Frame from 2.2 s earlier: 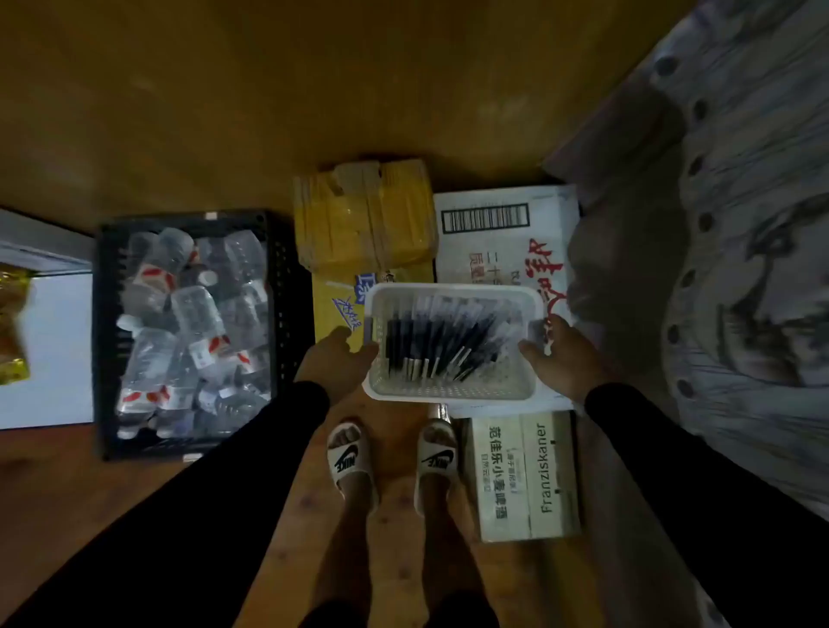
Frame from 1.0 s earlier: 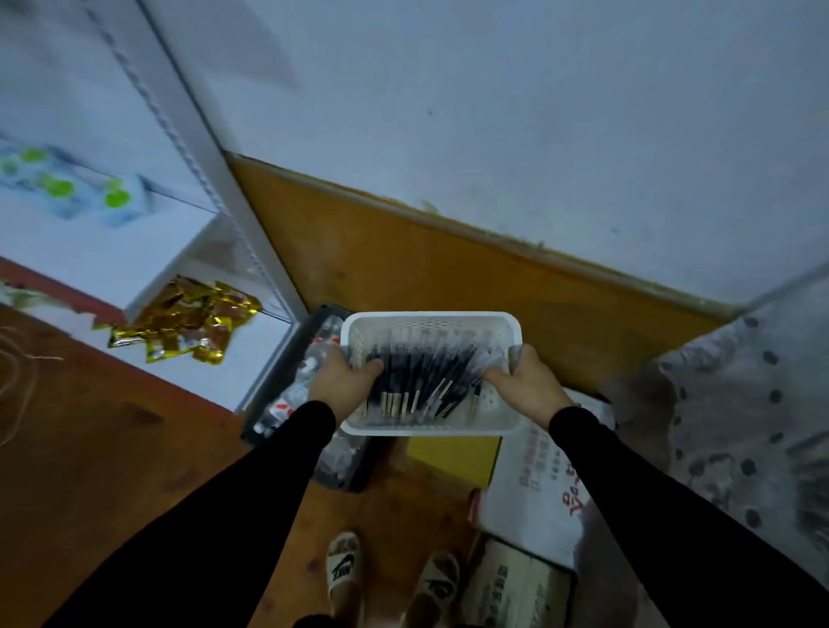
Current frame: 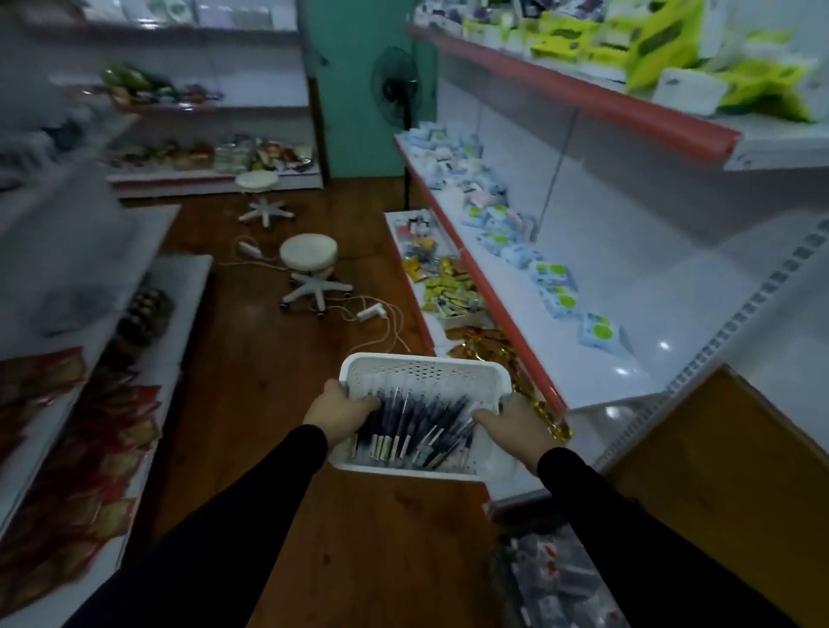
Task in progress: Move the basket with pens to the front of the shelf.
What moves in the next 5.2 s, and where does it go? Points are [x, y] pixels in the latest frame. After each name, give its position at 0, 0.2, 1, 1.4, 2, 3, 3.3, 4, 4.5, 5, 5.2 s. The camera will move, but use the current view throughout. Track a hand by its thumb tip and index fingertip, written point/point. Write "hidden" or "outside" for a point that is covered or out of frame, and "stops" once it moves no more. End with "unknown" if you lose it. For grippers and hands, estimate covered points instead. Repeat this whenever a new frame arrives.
white plastic basket of pens: [421, 416] [367, 379] [245, 270] [217, 232] [178, 199] [141, 186] [141, 183] [162, 195] [196, 255] [208, 265] [213, 274]
left hand: [379, 398]/[351, 390] [320, 366]/[294, 366] [200, 256]/[189, 265] [177, 219]/[172, 222] [144, 187]/[140, 206] [116, 173]/[109, 192] [116, 172]/[107, 188] [145, 182]/[146, 198] [180, 250]/[177, 265] [196, 258]/[191, 274] [199, 269]/[197, 283]
right hand: [473, 415]/[481, 417] [406, 360]/[420, 364] [265, 243]/[276, 245] [234, 208]/[241, 214] [185, 168]/[195, 175] [138, 158]/[142, 162] [137, 155]/[141, 159] [150, 171]/[147, 178] [192, 238]/[194, 234] [203, 247]/[201, 249] [209, 257]/[209, 257]

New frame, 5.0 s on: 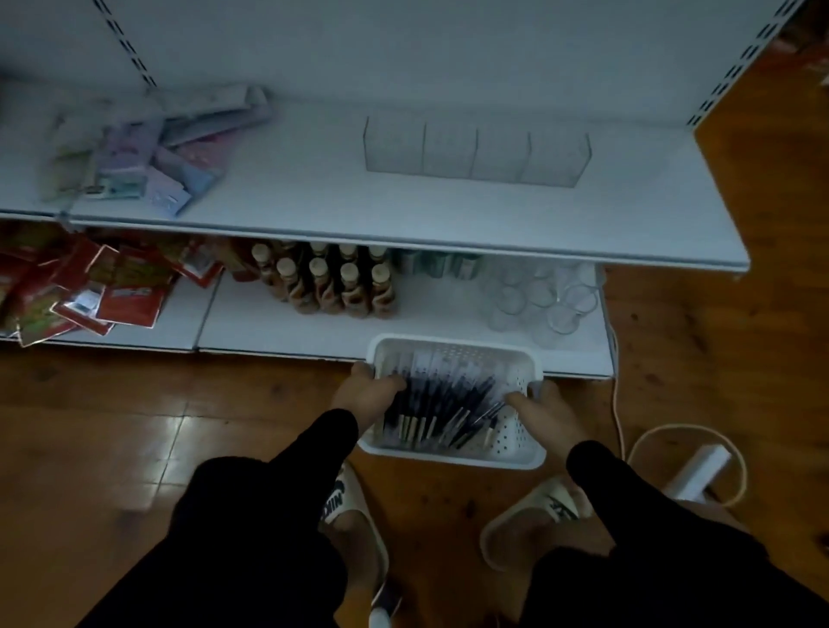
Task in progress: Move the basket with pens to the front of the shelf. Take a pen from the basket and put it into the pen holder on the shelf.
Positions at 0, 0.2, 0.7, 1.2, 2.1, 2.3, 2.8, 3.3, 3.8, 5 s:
white plastic basket of pens: [452, 401] [460, 378] [444, 347] [383, 321] stops
bunch of black pens: hidden hidden hidden hidden [422, 403] [422, 404] [425, 405] [435, 355] [422, 241] [317, 178]
black pen with clear cap: hidden hidden hidden hidden hidden hidden hidden [450, 367] [495, 253] [384, 61]
left hand: [404, 373]/[368, 360] [410, 380]/[381, 373] [404, 397]/[393, 392] [421, 382]/[417, 391] [435, 404]/[417, 401] [436, 413]/[416, 401] [437, 412]/[432, 406] [447, 368]/[452, 364] [443, 248]/[440, 239] [333, 159]/[330, 156]
right hand: [505, 387]/[530, 373] [497, 401]/[510, 397] [478, 406]/[486, 408] [467, 394]/[468, 395] [438, 400]/[433, 407] [435, 400]/[432, 401] [433, 399]/[429, 405] [452, 353]/[445, 359] [508, 223]/[498, 227] [390, 35]/[382, 34]

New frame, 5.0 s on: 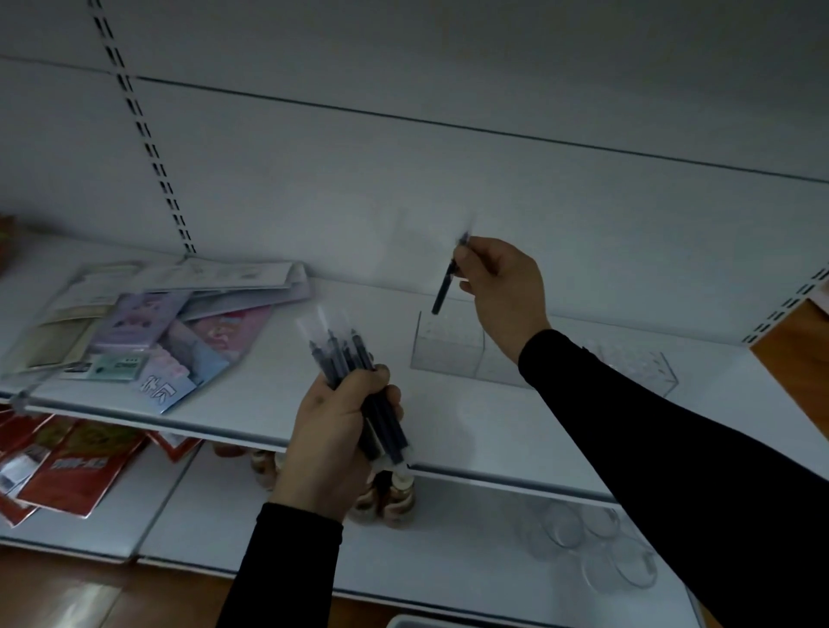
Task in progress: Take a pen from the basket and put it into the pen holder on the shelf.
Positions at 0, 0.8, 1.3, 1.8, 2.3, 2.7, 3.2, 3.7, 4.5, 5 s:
bunch of black pens: [363, 392] [355, 394] [357, 395] [362, 397] [386, 408] [379, 413] [356, 405] [355, 402] [355, 402] [391, 413]
black pen with clear cap: [452, 269] [439, 291] [441, 291] [437, 302] stops
black pen with clear cap: hidden hidden hidden hidden hidden [433, 363] [456, 270] [447, 281] [436, 309] [433, 311]
left hand: [385, 371]/[382, 368] [380, 372]/[377, 368] [381, 373]/[382, 367] [384, 374]/[385, 369] [417, 382]/[419, 375] [408, 384]/[408, 380] [377, 376]/[376, 371] [377, 374]/[375, 367] [382, 377]/[382, 370] [417, 388]/[427, 382]
right hand: [462, 248]/[454, 247] [442, 270]/[439, 274] [447, 271]/[441, 270] [445, 285]/[442, 285] [417, 328]/[414, 345] [437, 314]/[437, 328] [460, 246]/[466, 246] [451, 259]/[454, 259] [438, 291]/[443, 295] [419, 346]/[418, 363]

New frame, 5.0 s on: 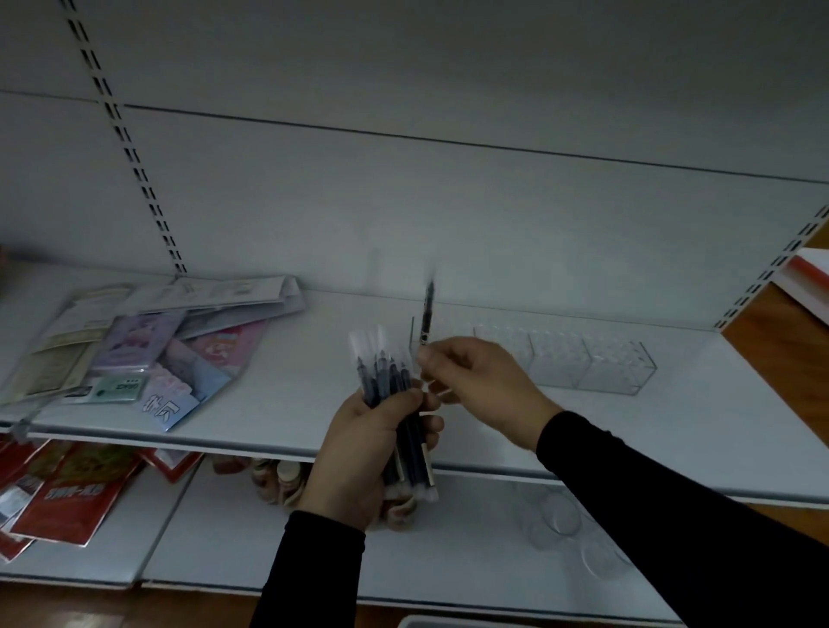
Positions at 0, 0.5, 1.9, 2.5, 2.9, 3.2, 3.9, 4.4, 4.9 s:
bunch of black pens: [395, 414] [396, 412] [358, 412] [375, 413] [417, 419] [429, 414] [388, 409] [380, 406] [380, 409]
black pen with clear cap: hidden [448, 387] [427, 315] stops
black pen with clear cap: hidden hidden hidden hidden hidden [458, 412] [469, 267] [451, 289] [446, 299]
left hand: [418, 388]/[427, 383] [423, 388]/[431, 389] [374, 380]/[378, 380] [393, 385]/[402, 381] [445, 397]/[463, 390] [454, 389]/[469, 385] [403, 377]/[409, 380] [396, 373]/[401, 377] [397, 375]/[401, 378]
right hand: [417, 349]/[416, 365] [444, 340]/[443, 348] [434, 285]/[435, 287] [440, 300]/[441, 310] [437, 365]/[434, 389] [452, 363]/[452, 372] [482, 236]/[478, 236] [457, 259]/[458, 260] [451, 268]/[450, 268]

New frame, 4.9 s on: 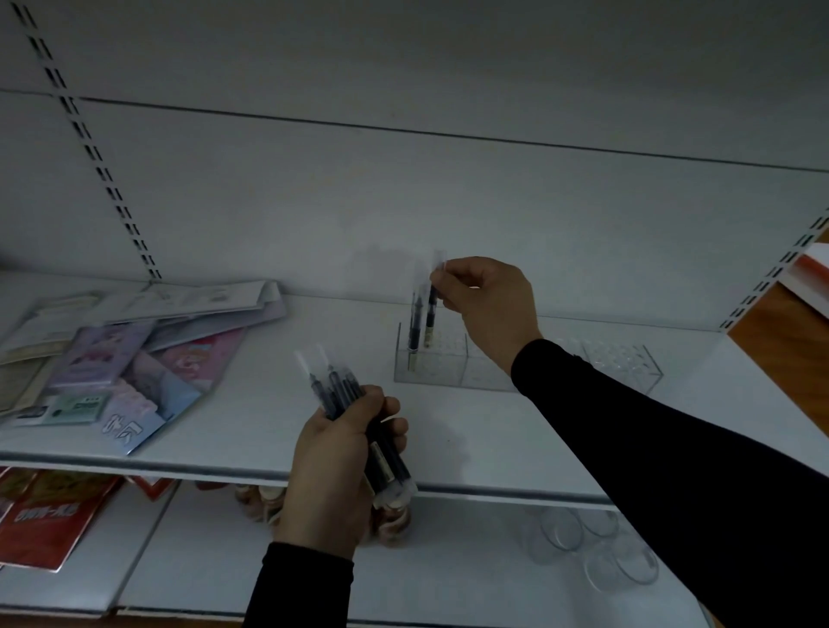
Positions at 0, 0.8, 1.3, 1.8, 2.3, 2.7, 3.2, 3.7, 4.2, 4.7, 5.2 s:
bunch of black pens: [360, 427] [385, 436] [423, 441] [384, 432] [364, 430] [361, 429] [361, 429] [366, 430] [402, 437] [390, 433] [364, 432]
black pen with clear cap: hidden hidden [441, 441] [460, 325] [452, 282] [438, 300] [431, 321] stops
black pen with clear cap: hidden hidden hidden hidden hidden hidden hidden hidden [423, 432] [436, 393] [462, 290]
left hand: [378, 390]/[383, 392] [409, 403]/[416, 397] [451, 416]/[461, 403] [401, 402]/[412, 396] [380, 395]/[390, 389] [375, 394]/[388, 388] [377, 395]/[389, 389] [383, 394]/[395, 388] [431, 404]/[443, 398] [417, 400]/[430, 403] [390, 396]/[390, 401]
right hand: [438, 271]/[437, 271] [457, 298]/[455, 309] [429, 384]/[428, 404] [478, 280]/[480, 286] [460, 251]/[460, 254] [442, 269]/[444, 272] [435, 293]/[433, 300] [439, 301]/[438, 311] [421, 362]/[422, 391] [443, 339]/[439, 348] [486, 256]/[478, 256]

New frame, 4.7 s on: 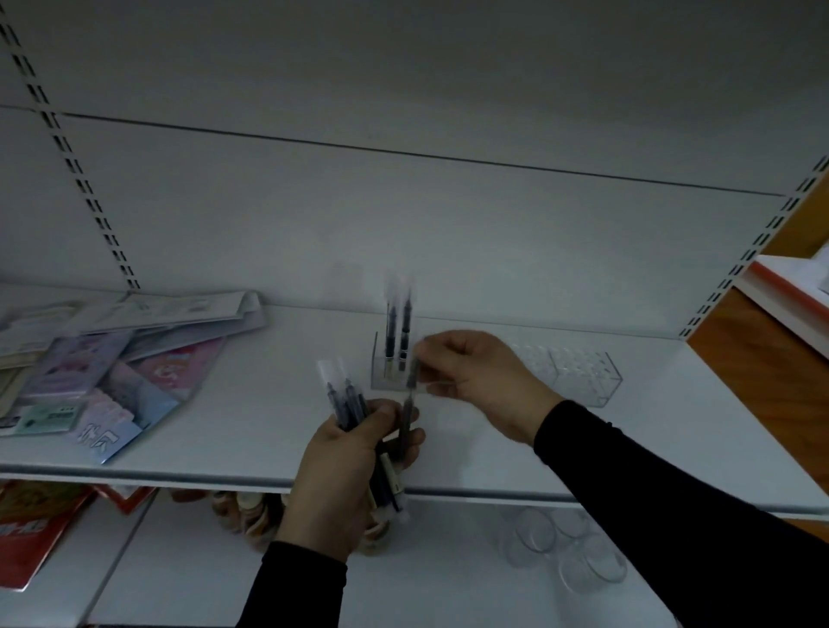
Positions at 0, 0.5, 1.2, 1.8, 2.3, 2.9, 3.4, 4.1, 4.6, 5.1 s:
bunch of black pens: [364, 438] [339, 436] [331, 438] [336, 442] [385, 441] [410, 438] [359, 442] [345, 439] [348, 438] [397, 439]
black pen with clear cap: [409, 399] [433, 300] [405, 328] [403, 339] stops
black pen with clear cap: hidden hidden hidden hidden hidden [440, 411] [452, 294] [424, 318] [422, 324] [420, 324]
left hand: [390, 405]/[403, 408] [364, 402]/[364, 407] [357, 402]/[355, 407] [359, 400]/[360, 409] [414, 415]/[424, 406] [442, 423]/[456, 411] [378, 400]/[383, 401] [367, 400]/[373, 397] [368, 400]/[374, 396] [424, 418]/[432, 403]
right hand: [415, 347]/[411, 356] [455, 269]/[448, 269] [413, 302]/[413, 299] [414, 319]/[412, 314] [404, 367]/[402, 382] [435, 363]/[431, 378] [470, 269]/[461, 273] [432, 292]/[428, 298] [430, 304]/[426, 310] [411, 356]/[413, 383]

